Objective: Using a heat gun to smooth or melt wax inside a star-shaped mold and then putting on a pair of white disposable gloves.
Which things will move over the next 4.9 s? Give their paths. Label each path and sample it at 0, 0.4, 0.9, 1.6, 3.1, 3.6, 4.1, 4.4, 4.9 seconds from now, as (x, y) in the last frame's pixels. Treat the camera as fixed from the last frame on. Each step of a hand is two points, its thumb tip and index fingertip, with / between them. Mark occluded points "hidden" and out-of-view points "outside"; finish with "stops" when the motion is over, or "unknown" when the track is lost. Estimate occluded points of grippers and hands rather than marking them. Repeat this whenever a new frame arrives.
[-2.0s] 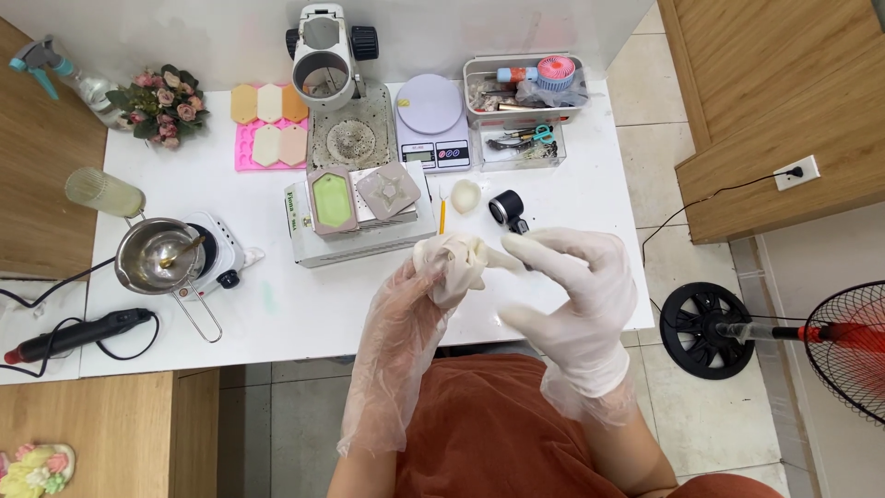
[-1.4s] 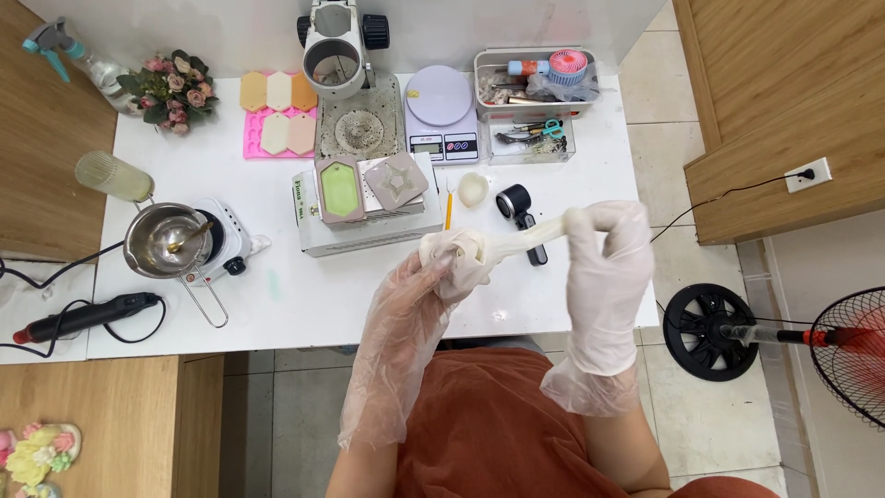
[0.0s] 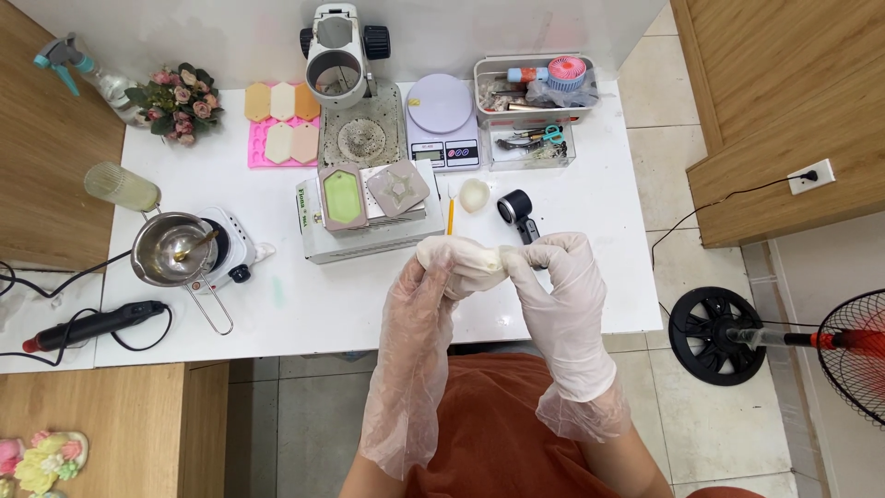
white latex glove: (465, 260) (468, 260) (474, 264) (461, 266) (468, 263) (465, 262) (469, 260) (461, 258) (448, 254)
left hand: (443, 257)/(462, 250) (440, 254)/(459, 241) (452, 257)/(474, 243) (440, 253)/(461, 253) (455, 266)/(465, 256) (455, 263)/(465, 251) (455, 260)/(464, 253) (467, 268)/(468, 244) (456, 258)/(456, 242)
right hand: (506, 259)/(520, 257) (511, 254)/(527, 256) (515, 250)/(529, 254) (541, 228)/(547, 242) (499, 250)/(507, 254) (503, 247)/(516, 249) (506, 247)/(519, 253) (494, 255)/(507, 261) (487, 261)/(503, 270)

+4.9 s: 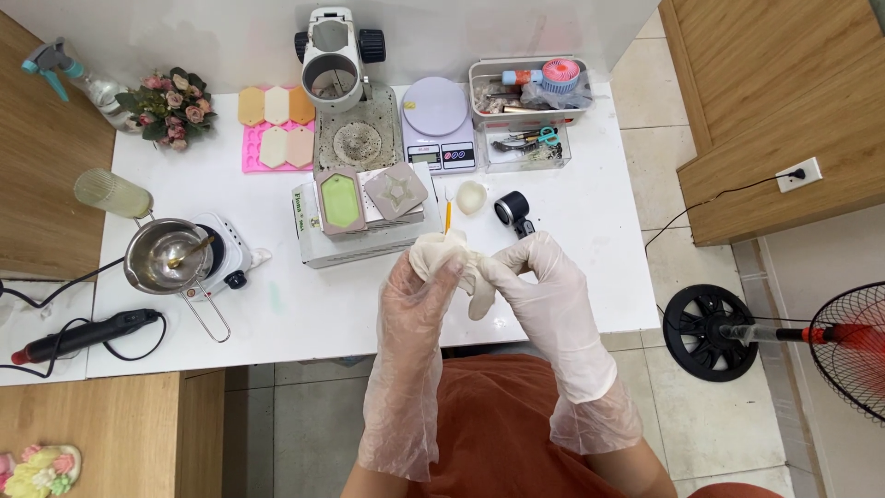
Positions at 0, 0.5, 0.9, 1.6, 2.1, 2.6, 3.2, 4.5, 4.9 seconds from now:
white latex glove: (447, 259) (443, 257) (445, 249) (483, 184) (461, 183) (456, 188) (467, 198) stops
left hand: (456, 262)/(455, 246) (456, 261)/(452, 254) (457, 254)/(465, 244) (467, 185)/(482, 168) (456, 176)/(464, 160) (449, 186)/(453, 173) (448, 190)/(459, 173) (466, 203)/(470, 185) (457, 201)/(459, 184)
right hand: (486, 265)/(502, 274) (476, 280)/(492, 278) (478, 276)/(494, 274) (531, 198)/(535, 206) (504, 198)/(518, 193) (510, 189)/(511, 193) (506, 193)/(507, 200) (515, 196)/(514, 206) (522, 195)/(527, 204)

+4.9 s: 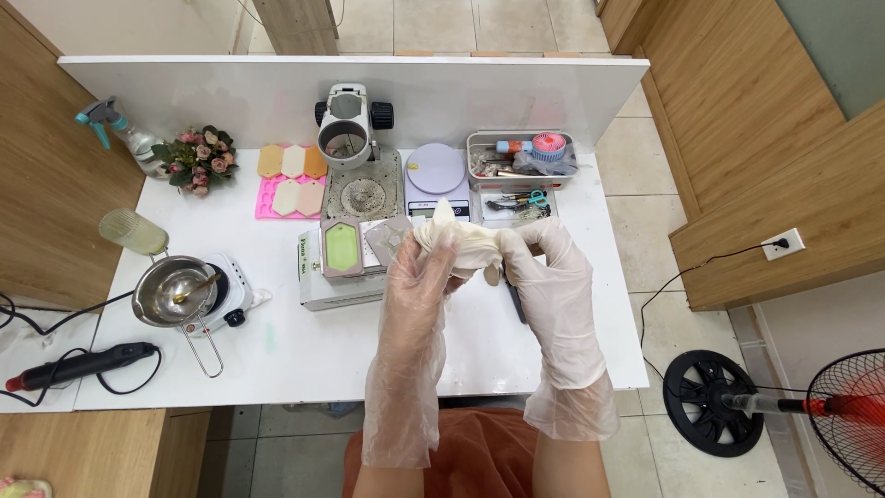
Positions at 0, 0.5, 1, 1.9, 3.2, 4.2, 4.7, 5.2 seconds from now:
white latex glove: (462, 242) (475, 241) (479, 241) (463, 233) (431, 229) (428, 169) (440, 166) (441, 134)
left hand: (449, 241)/(452, 227) (465, 248)/(472, 238) (464, 246)/(470, 229) (448, 241)/(463, 209) (425, 231)/(433, 202) (451, 107)/(398, 116) (496, 78)/(447, 90) (452, 169)/(415, 168)
right hand: (506, 238)/(511, 246) (502, 244)/(504, 254) (516, 241)/(519, 256) (498, 248)/(504, 269) (513, 247)/(514, 233) (522, 228)/(517, 226) (497, 100)/(503, 66) (475, 88)/(489, 86)

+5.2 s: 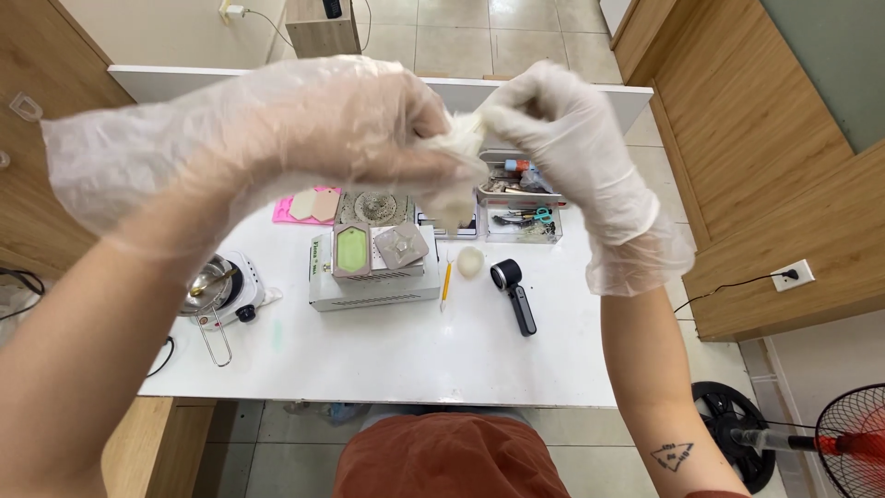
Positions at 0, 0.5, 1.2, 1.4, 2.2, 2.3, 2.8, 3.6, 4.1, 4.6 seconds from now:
white latex glove: (456, 152) (459, 197) (469, 183) (443, 164) (426, 234) (428, 239) (424, 290) (388, 271) (369, 273) (377, 271)
left hand: (466, 184)/(431, 182) (461, 166)/(490, 164) (447, 177)/(421, 188) (435, 148)/(455, 156) (374, 254)/(394, 227) (390, 275)/(422, 248) (427, 325)/(426, 313) (395, 283)/(393, 262) (371, 289)/(372, 273) (374, 280)/(368, 277)
right hand: (489, 112)/(502, 110) (480, 136)/(484, 137) (467, 159)/(434, 134) (481, 145)/(465, 134) (431, 263)/(447, 254) (439, 263)/(456, 266) (424, 287)/(436, 288) (408, 302)/(415, 305) (404, 309)/(413, 321) (383, 320)/(392, 330)

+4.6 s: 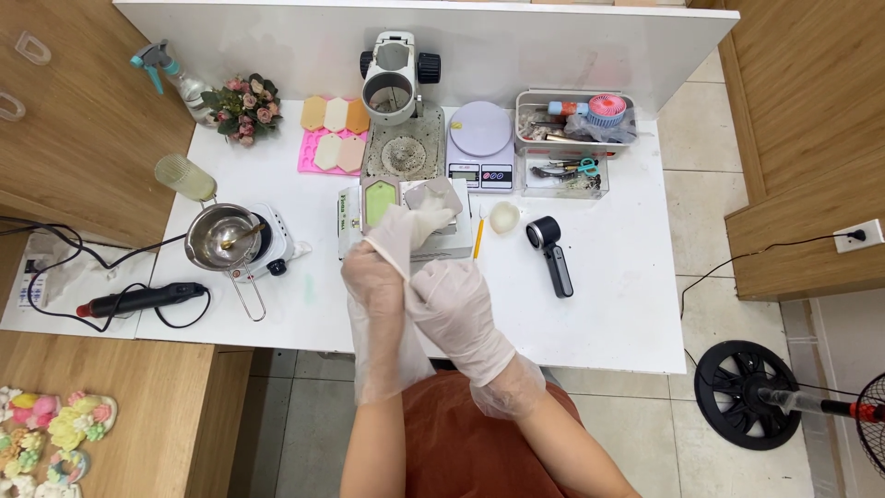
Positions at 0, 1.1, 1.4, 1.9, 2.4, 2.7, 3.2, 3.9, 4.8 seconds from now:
white latex glove: (407, 228) (411, 228) (414, 221) (384, 225) (371, 219) (350, 216) (361, 225) (414, 237) (484, 265)
left hand: (402, 236)/(396, 232) (421, 239)/(425, 207) (415, 222)/(432, 205) (388, 225)/(377, 215) (328, 215)/(386, 198) (319, 210)/(359, 199) (312, 215)/(360, 196) (375, 226)/(421, 212) (474, 283)/(471, 264)
right hand: (413, 281)/(423, 293) (433, 237)/(443, 206) (441, 227)/(446, 226) (412, 257)/(413, 260) (386, 260)/(388, 262) (375, 251)/(378, 257) (379, 256)/(383, 262) (441, 262)/(465, 243) (576, 191)/(574, 181)

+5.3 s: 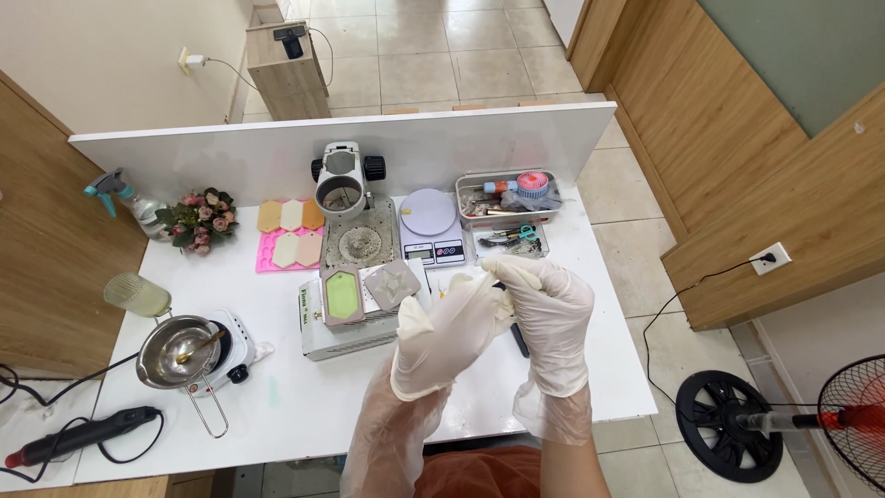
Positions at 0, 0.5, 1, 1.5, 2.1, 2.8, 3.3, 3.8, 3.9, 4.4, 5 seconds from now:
white latex glove: (442, 336) (446, 336) (381, 308) (362, 304) (387, 291) (372, 293) (379, 266) (385, 248) (387, 236) (369, 233) (353, 221)
left hand: (409, 384)/(412, 361) (395, 409)/(386, 384) (360, 308)/(344, 293) (391, 289)/(351, 271) (429, 297)/(376, 269) (335, 284)/(373, 256) (332, 231)/(374, 198) (340, 209)/(363, 192) (350, 202)/(378, 181) (298, 198)/(342, 137) (392, 172)/(330, 122)
right hand: (503, 268)/(502, 261) (509, 259)/(510, 266) (499, 249)/(492, 253) (410, 342)/(404, 288) (415, 307)/(426, 290) (396, 344)/(403, 347) (406, 326)/(407, 329) (414, 307)/(417, 308) (411, 304)/(417, 308) (393, 311)/(398, 317) (405, 269)/(419, 257)

